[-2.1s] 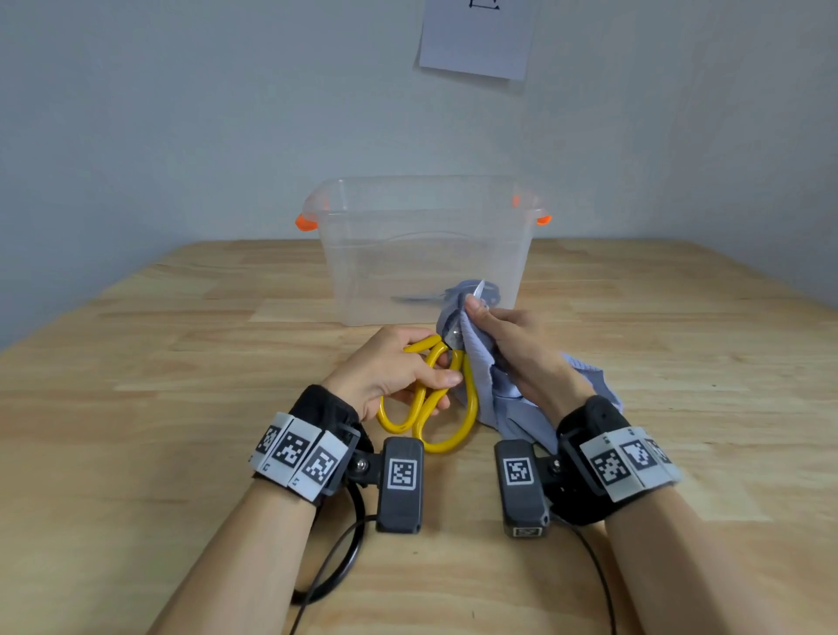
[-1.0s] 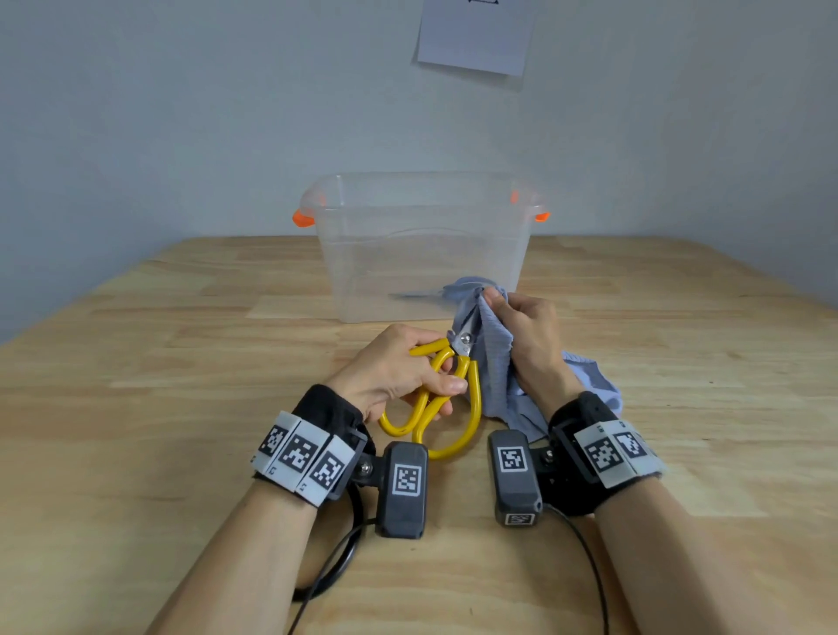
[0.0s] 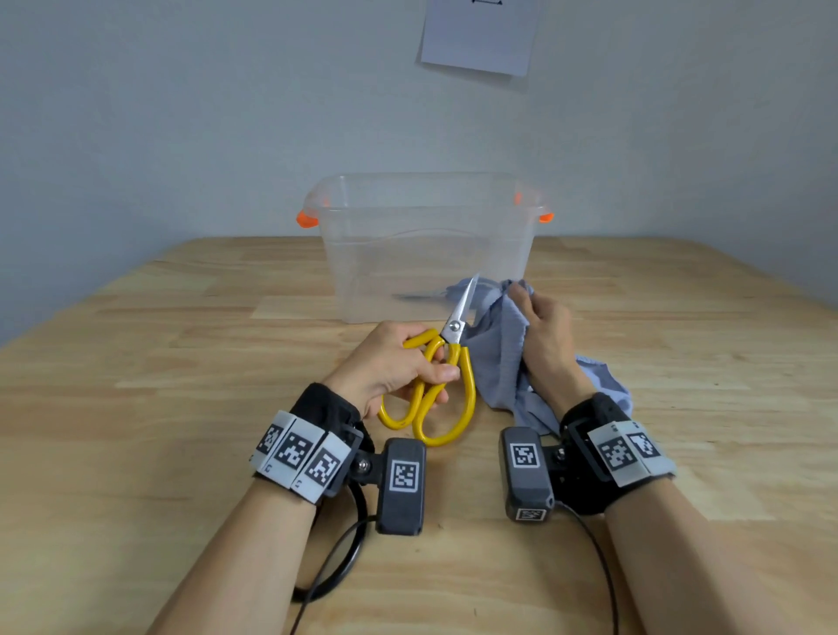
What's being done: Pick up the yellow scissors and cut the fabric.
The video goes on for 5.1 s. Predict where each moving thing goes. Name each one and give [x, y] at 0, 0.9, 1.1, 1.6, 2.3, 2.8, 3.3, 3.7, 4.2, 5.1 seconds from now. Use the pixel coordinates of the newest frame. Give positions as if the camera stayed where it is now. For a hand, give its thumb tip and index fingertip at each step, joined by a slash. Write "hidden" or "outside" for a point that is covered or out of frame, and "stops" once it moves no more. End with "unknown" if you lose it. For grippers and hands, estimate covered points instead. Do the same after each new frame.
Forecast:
yellow-handled scissors: [440, 369] [443, 380] [441, 380] [440, 379] [448, 388] [448, 391] [444, 392] [439, 384] [440, 387] [448, 387]
left hand: [455, 377]/[443, 361] [458, 383]/[448, 368] [457, 385]/[445, 369] [456, 384]/[444, 367] [460, 397]/[452, 380] [460, 400]/[452, 385] [455, 400]/[448, 384] [453, 391]/[445, 373] [453, 393]/[445, 377] [459, 396]/[451, 380]
right hand: [511, 286]/[506, 322] [483, 297]/[470, 300] [483, 295]/[473, 302] [479, 302]/[478, 300] [491, 294]/[495, 297] [496, 296]/[506, 296] [517, 296]/[526, 297] [493, 300]/[485, 299] [476, 304]/[467, 314] [485, 305]/[476, 314]

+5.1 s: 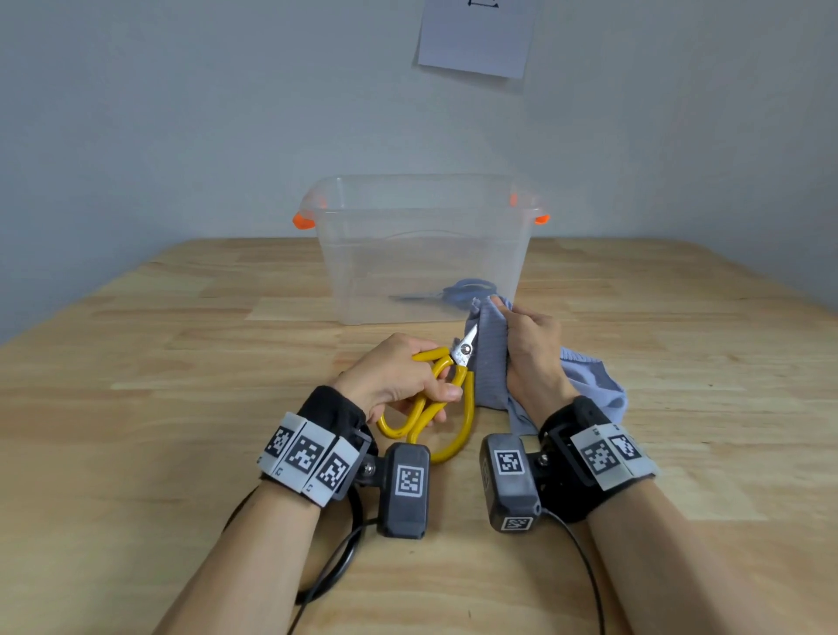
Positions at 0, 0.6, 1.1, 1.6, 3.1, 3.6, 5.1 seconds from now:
yellow-handled scissors: [444, 389] [436, 358] [431, 358] [433, 365] [444, 370] stops
left hand: [454, 398]/[447, 381] [451, 362]/[438, 352] [446, 361]/[440, 353] [449, 368]/[439, 355] [450, 383]/[453, 362] [448, 384]/[449, 364] [445, 383]/[441, 362]
right hand: [480, 306]/[472, 315] [489, 302]/[473, 311] [446, 324]/[437, 340] [458, 313]/[469, 347] [444, 310]/[463, 351] [442, 317]/[443, 344] [447, 308]/[445, 341]

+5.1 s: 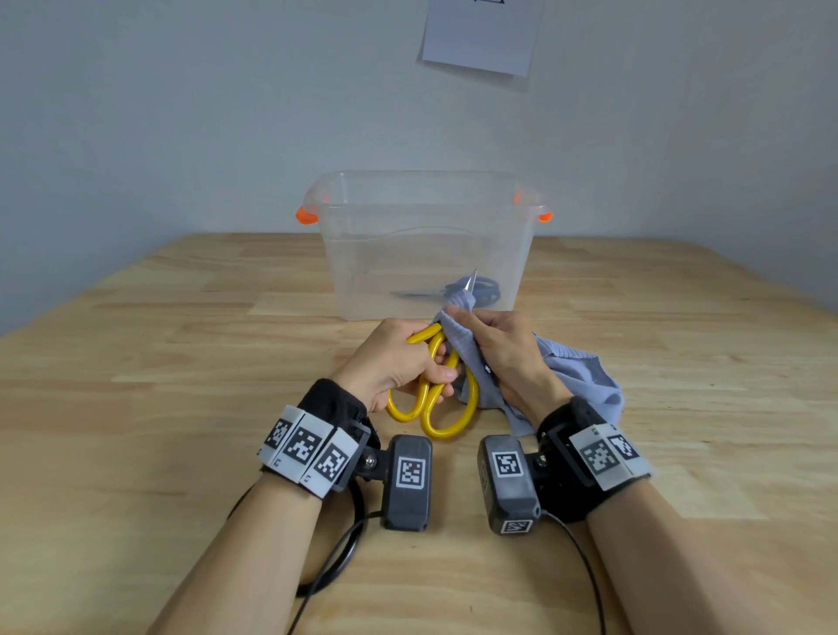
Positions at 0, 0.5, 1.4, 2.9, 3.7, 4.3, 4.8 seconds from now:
yellow-handled scissors: [443, 364] [432, 348] [436, 354] stops
left hand: [448, 379]/[444, 359] [438, 365]/[436, 344] [444, 369]/[444, 347] [441, 369]/[433, 349] [444, 369]/[442, 347] stops
right hand: [451, 305]/[448, 337] [461, 288]/[470, 338] [458, 312]/[452, 329] [452, 315]/[457, 343] [450, 314]/[444, 333] [456, 310]/[443, 330] [461, 301]/[449, 328]

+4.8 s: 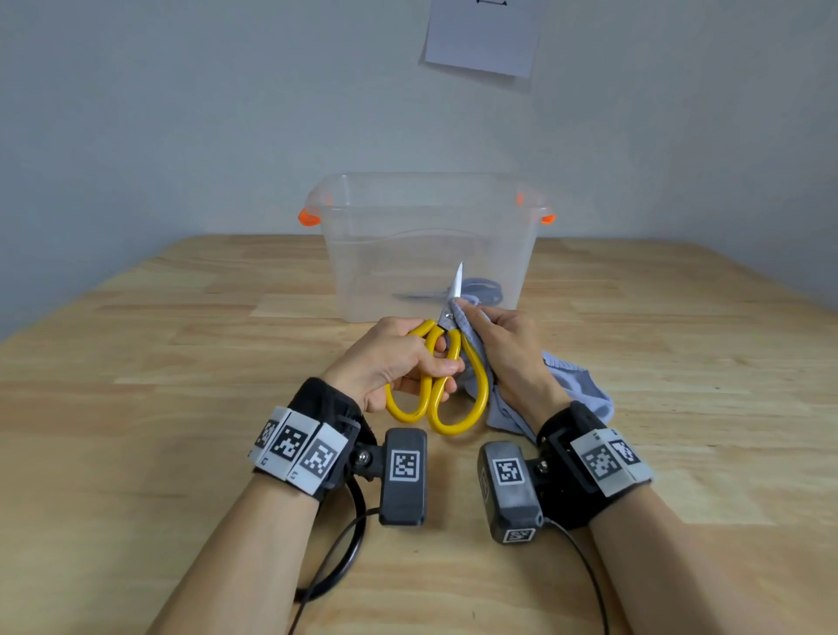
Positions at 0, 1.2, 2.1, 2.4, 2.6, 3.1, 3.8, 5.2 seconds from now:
yellow-handled scissors: [443, 360] [444, 365] [432, 347] [437, 354] [441, 353] [418, 328] [423, 340] [423, 343]
left hand: [452, 373]/[443, 351] [452, 380]/[449, 358] [446, 361]/[438, 340] [453, 366]/[444, 343] [461, 358]/[445, 341] [441, 309]/[425, 318] [448, 274]/[458, 330] [434, 326]/[435, 325]
right hand: [463, 303]/[451, 331] [444, 318]/[445, 325] [458, 307]/[451, 326] [451, 313]/[452, 325] [468, 298]/[462, 318] [456, 312]/[441, 337] [469, 303]/[443, 319] [543, 292]/[539, 325]

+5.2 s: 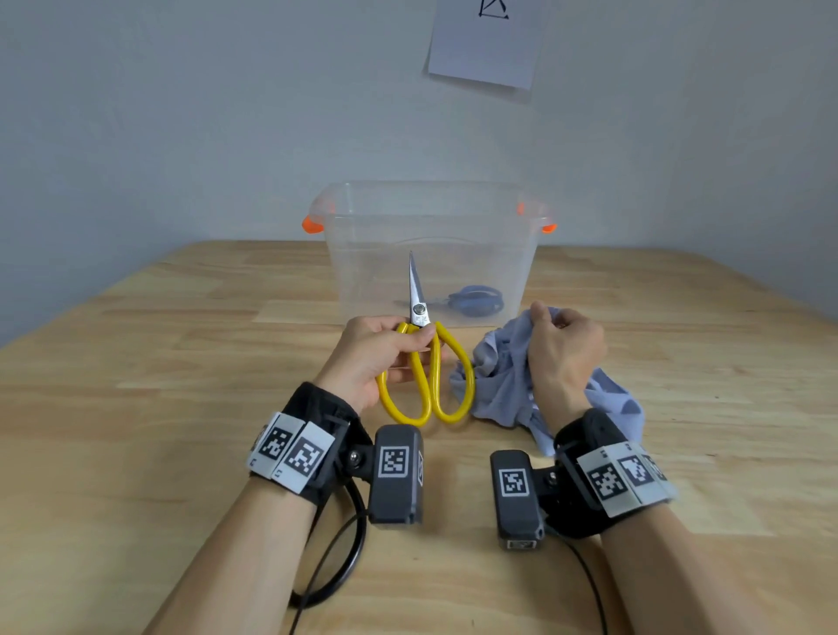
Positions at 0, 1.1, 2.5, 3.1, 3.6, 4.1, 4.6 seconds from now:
yellow-handled scissors: [424, 351] [448, 351] [454, 355] [456, 356] [450, 355] stops
left hand: [435, 334]/[436, 333] [451, 335]/[452, 339] [450, 333]/[463, 335] [455, 335]/[464, 350] [447, 335]/[456, 347] stops
right hand: [543, 300]/[539, 333] [481, 301]/[472, 323] [455, 312]/[451, 341] [452, 305]/[446, 332] [461, 325]/[443, 336] [467, 310]/[446, 337] [466, 305]/[464, 340]

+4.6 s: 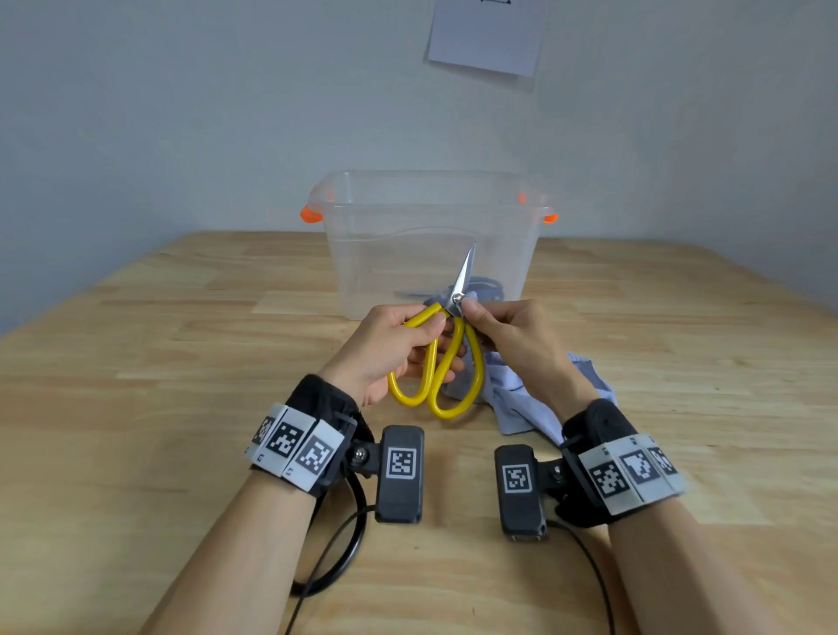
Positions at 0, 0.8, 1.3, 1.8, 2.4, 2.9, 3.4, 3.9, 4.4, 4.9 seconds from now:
left hand: [444, 321]/[455, 334] [448, 325]/[460, 335] [452, 324]/[460, 340] [453, 322]/[461, 335] [451, 322]/[459, 335] [452, 323]/[459, 338] [456, 328]/[460, 340] [453, 331]/[454, 348] stops
right hand: [467, 295]/[465, 330] [451, 301]/[457, 332] [458, 299]/[446, 322] [453, 302]/[443, 318] [454, 299]/[444, 315] [458, 291]/[445, 315] [469, 292]/[452, 319] [466, 297]/[451, 308] stops

